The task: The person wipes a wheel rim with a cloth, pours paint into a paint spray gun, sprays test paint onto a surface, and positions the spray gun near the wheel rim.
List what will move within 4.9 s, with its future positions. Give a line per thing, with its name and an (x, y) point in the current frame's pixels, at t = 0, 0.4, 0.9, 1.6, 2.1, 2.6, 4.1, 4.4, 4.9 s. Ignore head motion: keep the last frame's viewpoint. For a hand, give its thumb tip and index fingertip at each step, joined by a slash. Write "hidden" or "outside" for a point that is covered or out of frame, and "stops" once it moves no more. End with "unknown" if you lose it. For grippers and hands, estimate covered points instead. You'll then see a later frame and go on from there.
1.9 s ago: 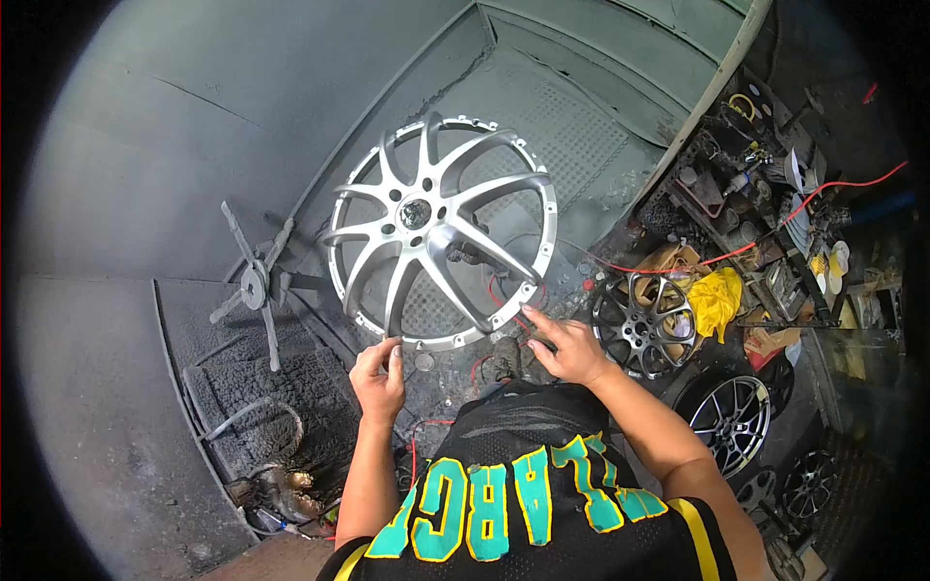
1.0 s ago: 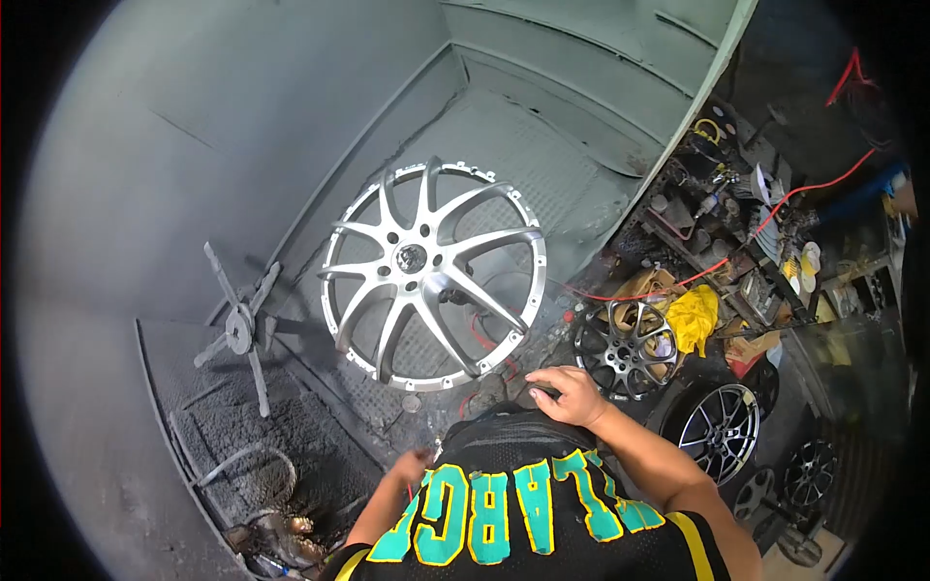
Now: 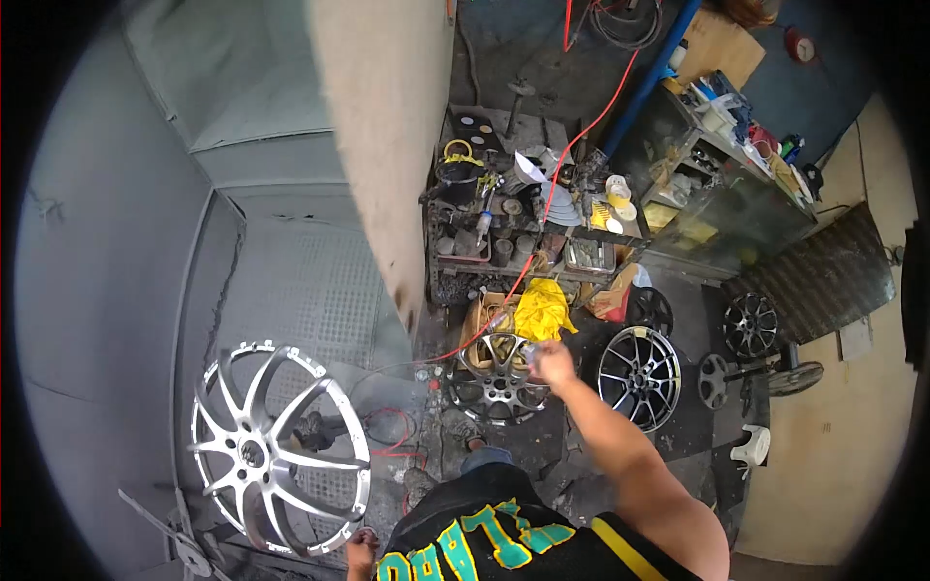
small gray sandpaper piece: (532, 354) (598, 231) hidden hidden hidden hidden hidden hidden hidden
left hand: (370, 531)/(373, 530) (405, 518)/(404, 516) (414, 521)/(412, 517) (449, 501)/(449, 496) (539, 513)/(533, 504) (675, 489)/(669, 483) (719, 422)/(712, 417) (739, 398)/(731, 397) (722, 338)/(714, 342)
right hand: (531, 355)/(533, 349) (607, 221)/(605, 224) (544, 416)/(548, 413) (623, 510)/(626, 505) (652, 528)/(650, 526) (706, 513)/(705, 514) (768, 425)/(766, 426) (768, 383)/(763, 381) (771, 351)/(768, 351)

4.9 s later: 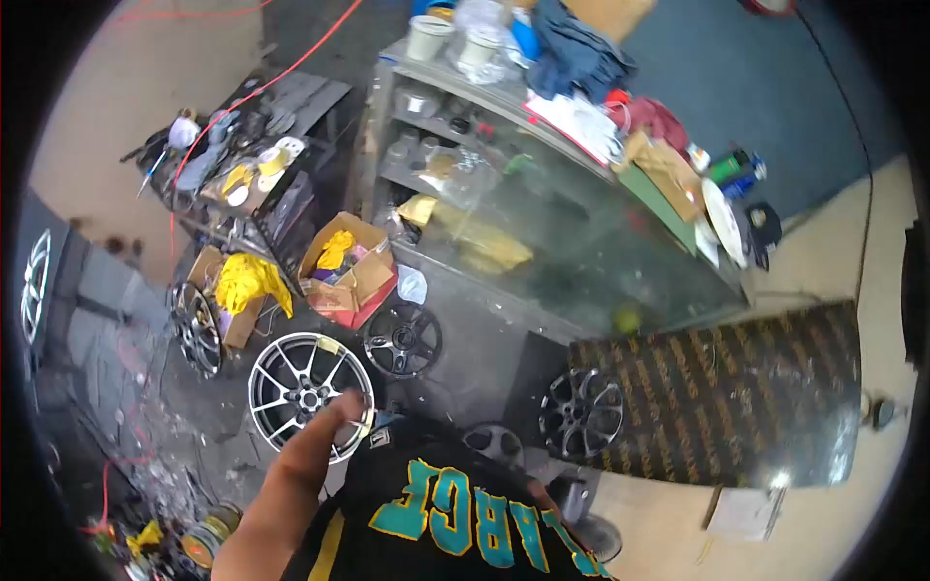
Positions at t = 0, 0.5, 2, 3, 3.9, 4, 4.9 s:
small pale yellow cloth: hidden hidden hidden hidden (417, 390) (410, 413) (367, 568)
large yellow cloth: (336, 250) (336, 250) (336, 250) (334, 254) (415, 359) (403, 366) (385, 503)
left hand: (368, 407)/(363, 406) (335, 388)/(331, 389) (489, 339)/(478, 379) (482, 347)/(467, 381) (426, 380)/(421, 375) (419, 404)/(414, 399) (388, 572)/(383, 566)
right hand: (514, 479)/(512, 475) (495, 318)/(495, 315) (343, 251)/(331, 239) (355, 254)/(346, 245) (446, 386)/(441, 378) (439, 408)/(437, 393) (355, 565)/(351, 565)

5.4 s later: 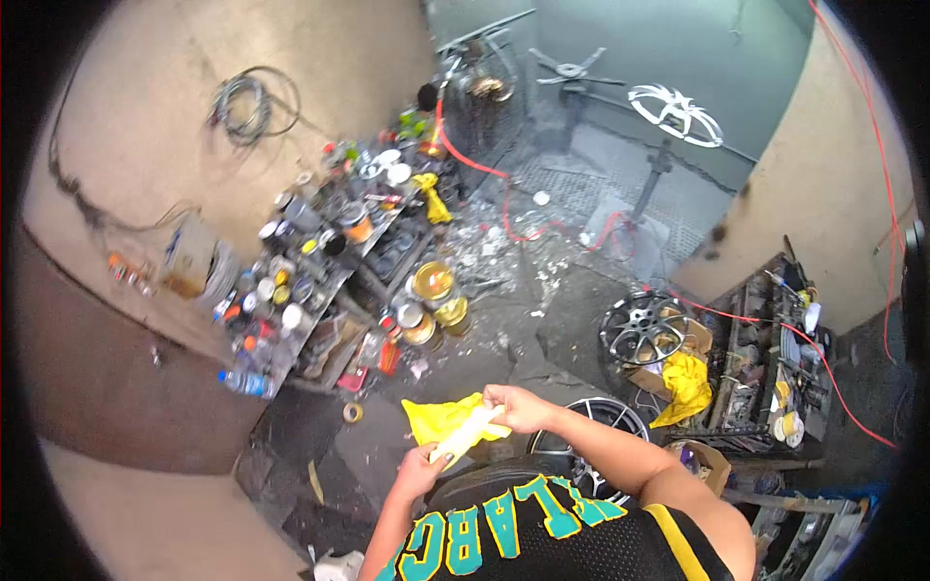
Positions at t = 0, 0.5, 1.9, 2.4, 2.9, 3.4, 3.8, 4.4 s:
small pale yellow cloth: (465, 433) (524, 323) (426, 418) (394, 437) (375, 440) (388, 433) (427, 441) (517, 408)
large yellow cloth: (443, 418) (445, 382) (454, 409) (454, 409) (456, 417) (447, 446) (593, 483) (704, 455)
left hand: (449, 456)/(445, 447) (493, 323)/(498, 324) (431, 419)/(422, 403) (391, 440)/(389, 433) (372, 445)/(372, 433) (385, 437)/(384, 428) (424, 447)/(425, 435) (516, 426)/(518, 423)
right hand: (487, 417)/(488, 411) (557, 324)/(558, 326) (548, 452)/(546, 454) (464, 430)/(473, 427) (430, 423)/(440, 412) (456, 434)/(458, 440) (620, 478)/(622, 478) (550, 447)/(558, 438)

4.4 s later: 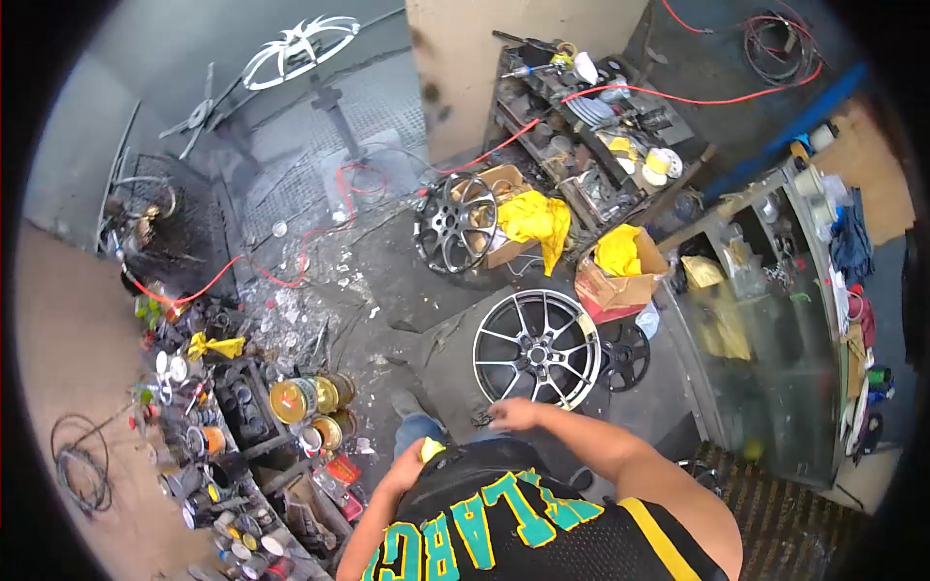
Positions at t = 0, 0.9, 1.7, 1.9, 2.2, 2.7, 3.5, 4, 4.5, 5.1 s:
small pale yellow cloth: (432, 449) (325, 208) (270, 101) (283, 53) (293, 27) (312, 52) (306, 27) (308, 39) (330, 61) (316, 63)
left hand: (448, 463)/(448, 453) (300, 219)/(300, 217) (262, 100)/(273, 101) (278, 56)/(296, 55) (267, 67)/(266, 63) (272, 84)/(274, 78) (271, 86)/(275, 78) (273, 87)/(277, 78) stops
right hand: (492, 427)/(490, 409) (331, 203)/(337, 205) (277, 88)/(278, 77) (284, 55)/(284, 53) (294, 32)/(294, 27) (311, 62)/(309, 57) (303, 36)/(304, 28) (305, 45)/(311, 35) (325, 66)/(331, 59) (312, 70)/(318, 59)

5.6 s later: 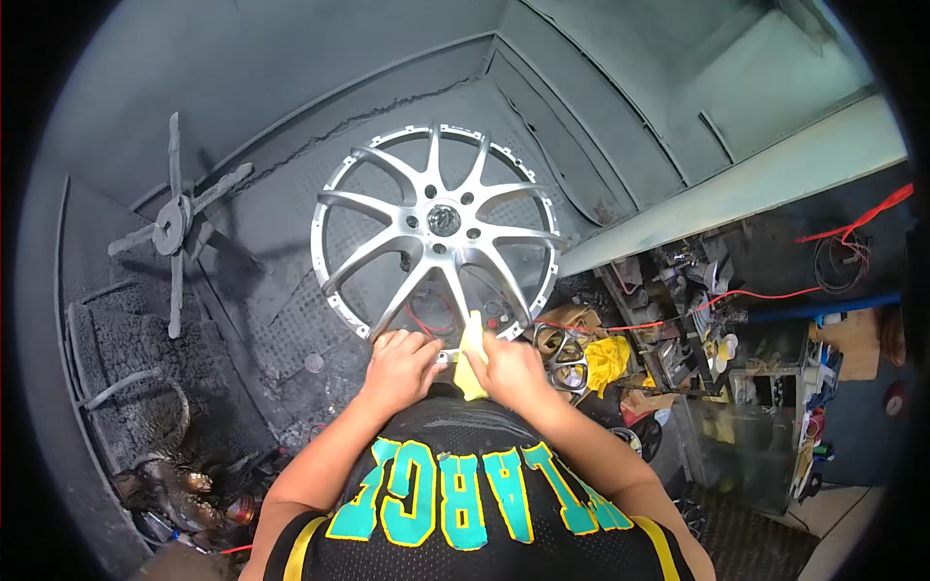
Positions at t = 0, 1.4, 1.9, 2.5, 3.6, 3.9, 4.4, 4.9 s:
silver spoked wheel rim face: (443, 221) (411, 235) (411, 235) (409, 235) (409, 234) (399, 238) (378, 248) (391, 241)
small pale yellow cloth: (471, 357) (499, 300) (479, 294) (555, 334) (456, 295) (436, 373) (442, 295) (410, 330)
left hand: (441, 369)/(441, 345) (394, 351)/(377, 316) (393, 354)/(376, 317) (391, 349)/(376, 312) (394, 350)/(375, 314) (366, 346)/(354, 310) (354, 371)/(342, 345) (346, 341)/(333, 313)
right hand: (466, 356)/(483, 346) (491, 308)/(511, 289) (475, 301)/(489, 281) (558, 348)/(566, 329) (449, 296)/(454, 313) (443, 403)/(449, 398) (435, 325)/(455, 299) (430, 366)/(406, 342)

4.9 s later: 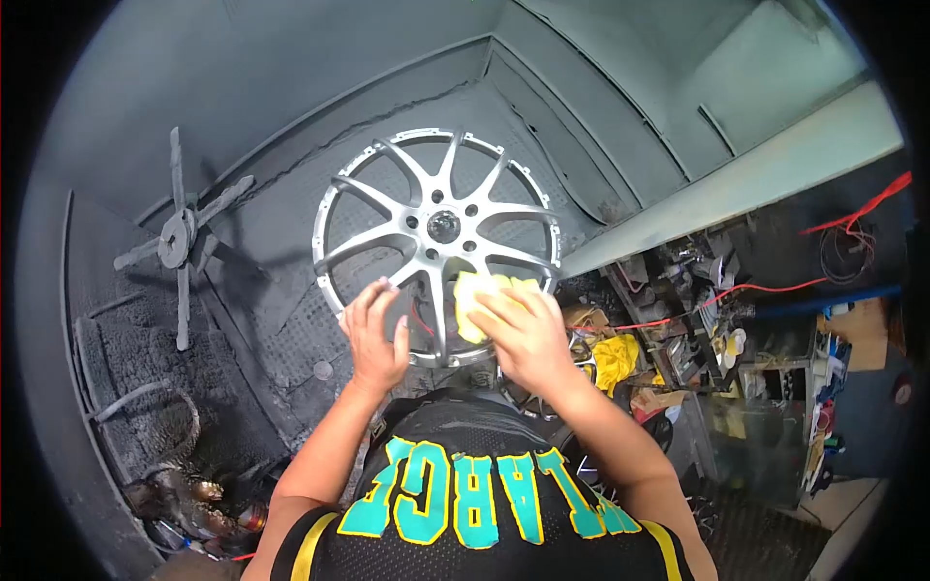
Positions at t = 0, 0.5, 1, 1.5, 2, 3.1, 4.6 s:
small pale yellow cloth: (478, 302) (478, 367) (540, 299) (487, 246) (566, 281) (512, 319) (531, 353)
left hand: (402, 323)/(393, 291) (389, 310)/(385, 288) (394, 314)/(390, 288) (388, 309)/(386, 282) (376, 299)/(375, 275) (429, 333)/(440, 307) (435, 325)/(437, 275)
right hand: (497, 337)/(476, 313) (495, 392)/(476, 380) (541, 337)/(530, 307) (516, 271)/(499, 241) (580, 302)/(567, 283) (529, 340)/(522, 308) (554, 363)/(544, 349)

